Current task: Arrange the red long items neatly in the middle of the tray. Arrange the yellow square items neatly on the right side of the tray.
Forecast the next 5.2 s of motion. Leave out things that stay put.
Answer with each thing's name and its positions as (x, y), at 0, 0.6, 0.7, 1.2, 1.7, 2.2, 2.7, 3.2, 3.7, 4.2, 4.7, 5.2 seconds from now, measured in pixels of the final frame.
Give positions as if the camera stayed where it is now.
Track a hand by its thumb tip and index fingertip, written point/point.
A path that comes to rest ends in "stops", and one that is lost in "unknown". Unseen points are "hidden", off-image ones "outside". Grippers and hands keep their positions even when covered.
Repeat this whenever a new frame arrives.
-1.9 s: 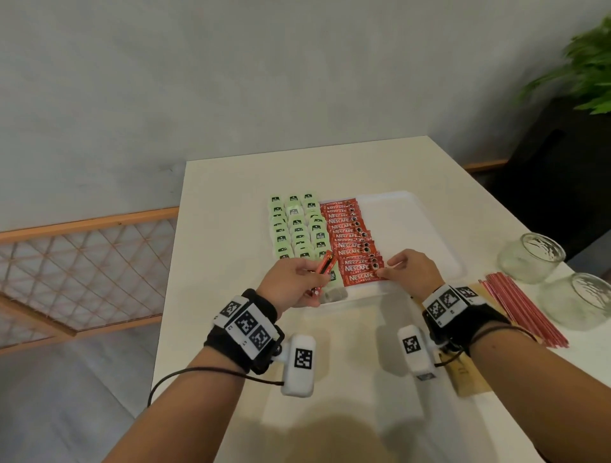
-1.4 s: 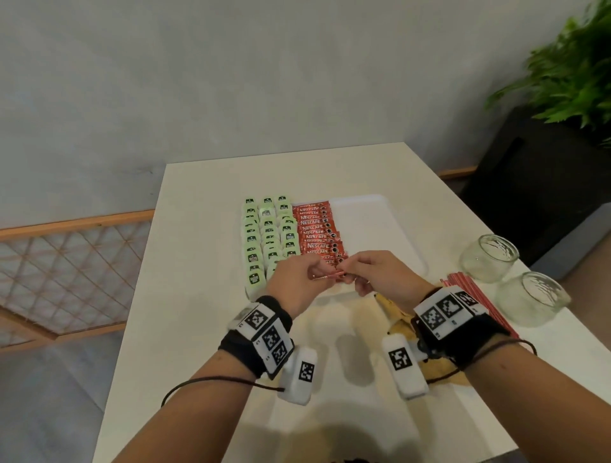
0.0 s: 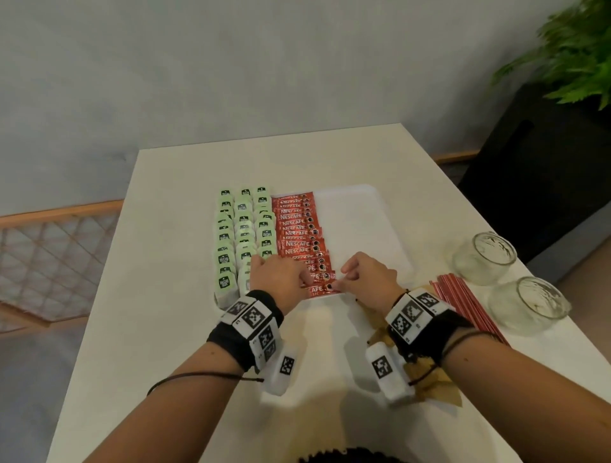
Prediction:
bunch of yellow square packets: hidden (401, 381) (401, 381) (385, 378) (353, 352) (357, 417) (352, 360) (342, 322) (325, 312) (356, 319) (350, 314) (346, 311)
left hand: (315, 283)/(311, 279) (374, 329)/(367, 330) (392, 344)/(369, 331) (401, 373)/(371, 336) (362, 362)/(343, 344) (361, 438)/(349, 371) (355, 368)/(343, 343) (345, 322)/(342, 322) (330, 301)/(338, 303) (374, 308)/(378, 304) (366, 328)/(371, 315) (368, 324)/(366, 311)
right hand: (329, 281)/(345, 272) (436, 323)/(435, 319) (434, 329)/(433, 325) (410, 329)/(427, 320) (404, 327)/(412, 306) (410, 387)/(387, 346) (379, 328)/(416, 340) (383, 338)/(419, 348) (382, 354)/(403, 345) (381, 319)/(385, 311) (384, 323)/(394, 293) (384, 329)/(390, 309)

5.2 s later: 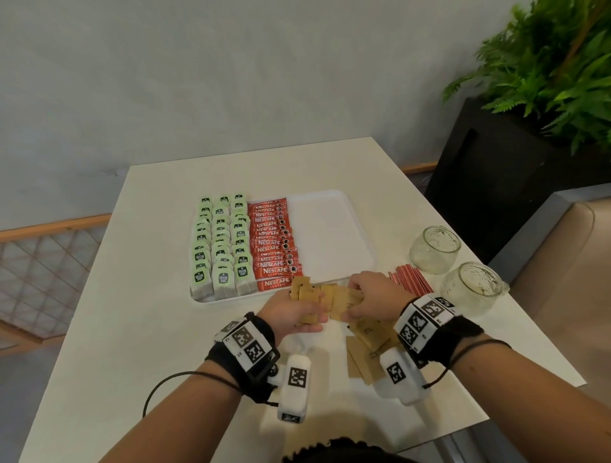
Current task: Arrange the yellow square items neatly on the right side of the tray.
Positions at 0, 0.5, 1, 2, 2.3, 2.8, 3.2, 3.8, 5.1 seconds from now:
bunch of yellow square packets: (306, 297) (311, 282) (275, 243) (248, 223) (255, 220) (247, 208) (268, 214) (258, 217) (275, 214)
yellow square packet: (346, 301) (335, 255) (317, 216) (296, 205) stops
yellow square packet: hidden hidden hidden (259, 221) (273, 213) (300, 230) (297, 225) (322, 205) (314, 203)
left hand: (327, 308)/(326, 298) (331, 280)/(332, 278) (294, 236)/(294, 239) (257, 224)/(259, 220) (273, 219)/(274, 213) (269, 211)/(270, 212) (289, 220)/(291, 221) (264, 211)/(272, 210) (284, 218)/(289, 210)
right hand: (343, 315)/(351, 297) (338, 257)/(341, 257) (323, 219)/(327, 222) (299, 201)/(311, 204) (286, 204)/(290, 215) (306, 225)/(311, 221) (296, 220)/(294, 209) (326, 207)/(328, 211) (289, 216)/(296, 225)

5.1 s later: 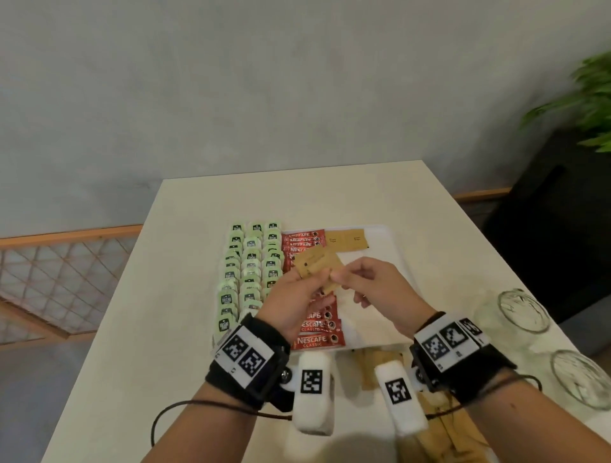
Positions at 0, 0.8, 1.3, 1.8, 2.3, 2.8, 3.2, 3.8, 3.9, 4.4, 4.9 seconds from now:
bunch of yellow square packets: (317, 264) (316, 284) (309, 270) (285, 268) (292, 268) (325, 267) (336, 283) (340, 245) (340, 246) (341, 250) hidden
yellow square packet: (326, 263) (353, 302) (339, 277) (342, 252) (338, 250) (336, 246) (336, 246) hidden hidden hidden hidden
yellow square packet: hidden hidden hidden hidden hidden hidden (344, 270) (367, 252) (367, 250) (359, 249) (359, 250)
left hand: (328, 270)/(333, 261) (333, 286)/(342, 283) (332, 278)/(335, 266) (283, 247)/(294, 250) (285, 253)/(303, 257) (328, 269)/(331, 257) (335, 275)/(334, 278) (340, 248)/(338, 235) (333, 239)/(336, 227) (330, 248)/(331, 240) (379, 283)/(372, 274)
right hand: (334, 270)/(340, 277) (357, 288)/(355, 289) (347, 279)/(348, 277) (351, 260)/(353, 260) (344, 246)/(351, 255) (327, 290)/(328, 287) (347, 279)/(347, 277) (373, 256)/(377, 258) (372, 255)/(378, 256) (365, 250)/(370, 254) (384, 275)/(386, 272)

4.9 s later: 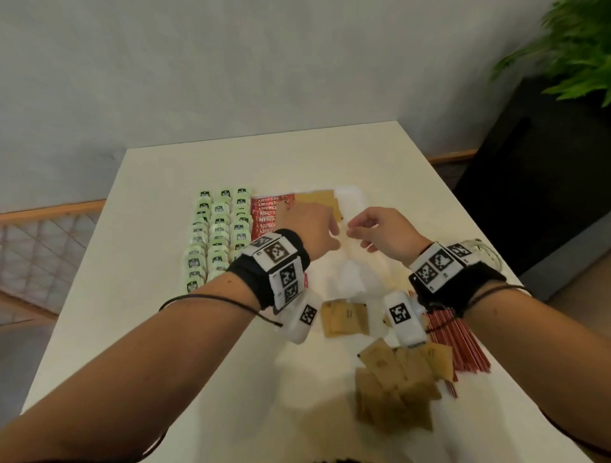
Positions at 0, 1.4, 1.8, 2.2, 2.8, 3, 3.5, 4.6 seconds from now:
bunch of yellow square packets: (345, 318) (344, 319) (351, 331) (345, 369) (320, 348) (322, 348) (288, 266) (285, 222)
yellow square packet: hidden hidden hidden hidden (360, 360) (360, 357) (340, 271) (310, 217)
left hand: (341, 236)/(335, 229) (344, 318)/(324, 297) (358, 334)/(344, 341) (369, 375)/(374, 371) (326, 347)/(324, 345) (322, 350)/(328, 353) (288, 270)/(293, 262) (290, 228)/(286, 219)
right hand: (348, 229)/(350, 227) (401, 338)/(398, 327) (387, 377)/(379, 359) (353, 363)/(346, 337) (362, 392)/(349, 352) (357, 383)/(356, 344) (351, 275)/(358, 280) (314, 205)/(318, 209)

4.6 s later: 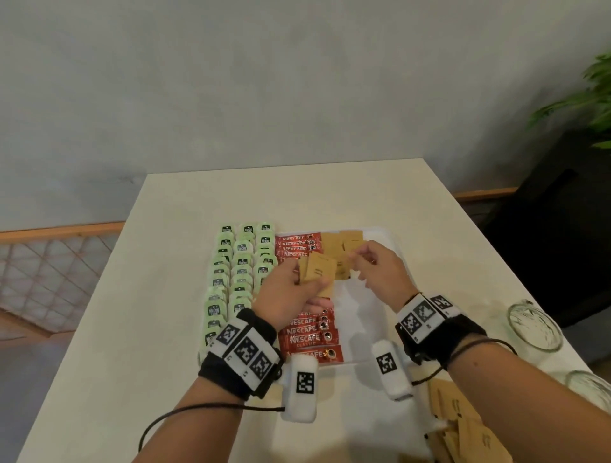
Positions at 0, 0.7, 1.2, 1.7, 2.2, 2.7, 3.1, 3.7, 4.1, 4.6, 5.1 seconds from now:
bunch of yellow square packets: (318, 272) (337, 300) (339, 292) (314, 264) (302, 267) (348, 297) (394, 308) (352, 284) (344, 281) stops
yellow square packet: hidden (364, 284) (357, 296) (370, 269) (359, 264) stops
left hand: (325, 281)/(319, 268) (363, 313)/(360, 296) (354, 293)/(353, 291) (316, 265)/(325, 255) (300, 266)/(304, 268) (349, 286)/(348, 291) (384, 317)/(382, 317) (324, 278)/(316, 259) (337, 277)/(344, 262) (381, 321)/(380, 299) outside/(418, 439)
right hand: (348, 253)/(351, 256) (380, 280)/(387, 282) (367, 302)/(371, 307) (383, 269)/(380, 278) (371, 261)/(371, 272) (369, 308)/(364, 304) (403, 306)/(401, 311) (361, 287)/(363, 292) (354, 281)/(359, 291) (415, 315)/(419, 320) outside

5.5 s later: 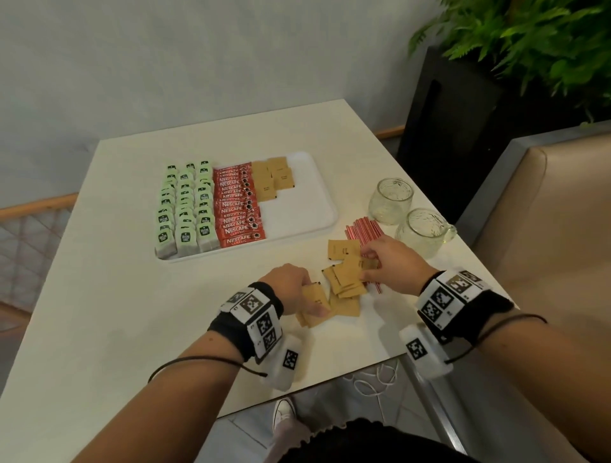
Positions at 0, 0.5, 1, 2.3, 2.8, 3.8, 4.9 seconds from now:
bunch of yellow square packets: (314, 302) (303, 273) (318, 251) (283, 254) (261, 200) (243, 188) (245, 176)
yellow square packet: (344, 250) (344, 250) hidden (343, 248) (310, 234) (295, 187) hidden
left hand: (329, 311)/(308, 292) (311, 273)/(301, 269) (317, 268)/(320, 249) (279, 233)/(295, 242) (284, 211)/(277, 199) (257, 181)/(262, 185) (257, 180)/(259, 171)
right hand: (357, 275)/(360, 249) (359, 274)/(362, 262) (329, 256)/(324, 247) (342, 258)/(348, 240) (308, 235)/(306, 229) (296, 181)/(298, 185) (263, 184)/(271, 189)

